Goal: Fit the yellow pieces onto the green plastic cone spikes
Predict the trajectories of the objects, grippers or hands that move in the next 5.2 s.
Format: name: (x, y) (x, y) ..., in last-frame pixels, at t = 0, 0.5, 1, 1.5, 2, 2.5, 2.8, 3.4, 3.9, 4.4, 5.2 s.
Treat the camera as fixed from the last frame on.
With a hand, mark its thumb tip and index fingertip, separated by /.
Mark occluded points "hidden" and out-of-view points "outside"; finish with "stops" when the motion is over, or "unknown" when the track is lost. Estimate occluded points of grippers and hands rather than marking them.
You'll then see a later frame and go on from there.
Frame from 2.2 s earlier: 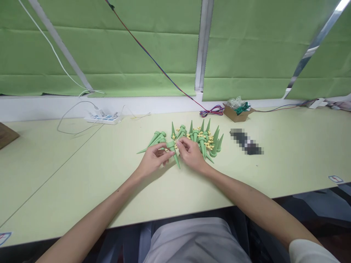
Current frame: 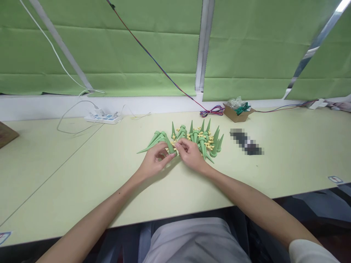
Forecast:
green plastic cone spike: (169, 146) (172, 145) (172, 147) (173, 152) (172, 150) (171, 148) (171, 149) (171, 151) (169, 146) (171, 147) (172, 146)
left hand: (176, 154)/(174, 154) (175, 151)/(173, 149) (173, 145)/(175, 158) (174, 150)/(172, 157) (173, 153)/(172, 150) (175, 151)/(169, 152) (173, 146)/(172, 153) (172, 146)/(172, 155) (176, 153)/(171, 155) (173, 153)/(172, 154) (173, 145)/(176, 160)

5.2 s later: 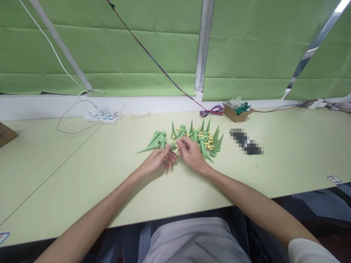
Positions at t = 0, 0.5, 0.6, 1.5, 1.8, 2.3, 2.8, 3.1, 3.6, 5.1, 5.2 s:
green plastic cone spike: (172, 146) (172, 150) (172, 151) (171, 151) (172, 147) (171, 151) (170, 146) (170, 146) (171, 147) (171, 153) (171, 153)
left hand: (173, 145)/(176, 160) (173, 147)/(173, 159) (173, 148)/(173, 159) (172, 154)/(174, 150) (175, 151)/(172, 146) (172, 144)/(174, 155) (177, 153)/(174, 156) (177, 154)/(174, 154) (173, 152)/(173, 154) (173, 152)/(169, 158) (174, 153)/(169, 158)
right hand: (177, 141)/(179, 148) (175, 142)/(178, 149) (175, 143)/(178, 149) (174, 143)/(178, 151) (176, 141)/(179, 149) (174, 144)/(177, 151) (174, 145)/(178, 152) (174, 144)/(178, 151) (174, 142)/(178, 150) (173, 148)/(177, 155) (174, 148)/(178, 155)

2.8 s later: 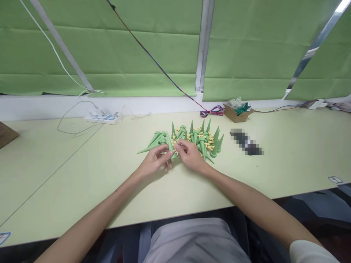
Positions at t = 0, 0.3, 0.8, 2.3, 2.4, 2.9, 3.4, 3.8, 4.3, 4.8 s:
green plastic cone spike: (170, 146) (170, 146) (171, 148) (171, 153) stops

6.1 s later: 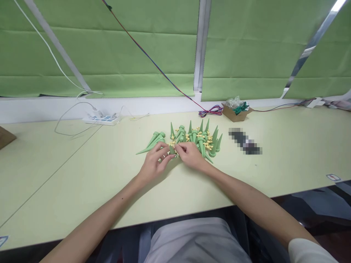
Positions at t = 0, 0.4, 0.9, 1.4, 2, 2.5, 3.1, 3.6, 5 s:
left hand: (172, 154)/(171, 159) (171, 148)/(170, 149) (175, 151)/(172, 163) (176, 155)/(171, 160) (175, 152)/(172, 156) (170, 147)/(170, 153) (169, 148)/(169, 154) (169, 150)/(169, 153) (172, 149)/(172, 154)
right hand: (175, 146)/(184, 154) (179, 138)/(183, 150) (175, 144)/(182, 153) (176, 143)/(184, 153) (175, 142)/(180, 153) (171, 147)/(176, 155) (171, 150)/(177, 156) (171, 150)/(180, 156) (164, 158)/(177, 163)

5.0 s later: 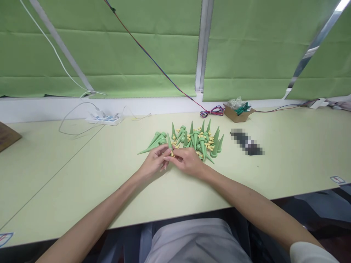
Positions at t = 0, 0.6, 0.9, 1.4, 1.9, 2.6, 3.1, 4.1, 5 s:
green plastic cone spike: (169, 145) (169, 145) (170, 145) (168, 145) (167, 159) stops
small yellow plastic valve: (172, 154) (173, 154) (172, 154) (172, 151) (173, 161) stops
small yellow plastic valve: hidden hidden hidden hidden hidden (167, 148) (153, 164) hidden (154, 153)
left hand: (174, 149)/(174, 154) (174, 149)/(174, 154) (173, 148)/(173, 154) (172, 146)/(169, 154) (171, 154)/(169, 151) (166, 150)/(166, 151) (160, 150)/(159, 153) (160, 156)/(160, 158) (161, 150)/(160, 152)
right hand: (165, 158)/(179, 163) (166, 158)/(179, 163) (165, 157)/(179, 163) (168, 152)/(181, 160) (174, 145)/(186, 154) (174, 145)/(186, 154) (174, 145)/(185, 154) (179, 150)/(175, 148) (179, 151)/(176, 152)

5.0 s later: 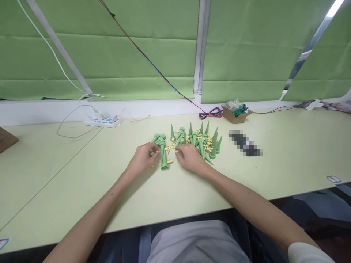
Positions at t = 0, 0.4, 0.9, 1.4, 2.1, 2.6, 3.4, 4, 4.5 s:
small yellow plastic valve: (153, 155) (166, 150) (169, 151) stops
left hand: (160, 152)/(159, 154) (167, 151)/(166, 148) (170, 155)/(170, 152) (170, 154)/(171, 151) (168, 153)/(168, 157) (173, 159)/(169, 165) (166, 149)/(168, 150) stops
right hand: (178, 153)/(176, 153) (170, 152)/(168, 155) (170, 153)/(168, 158) (173, 151)/(170, 154) stops

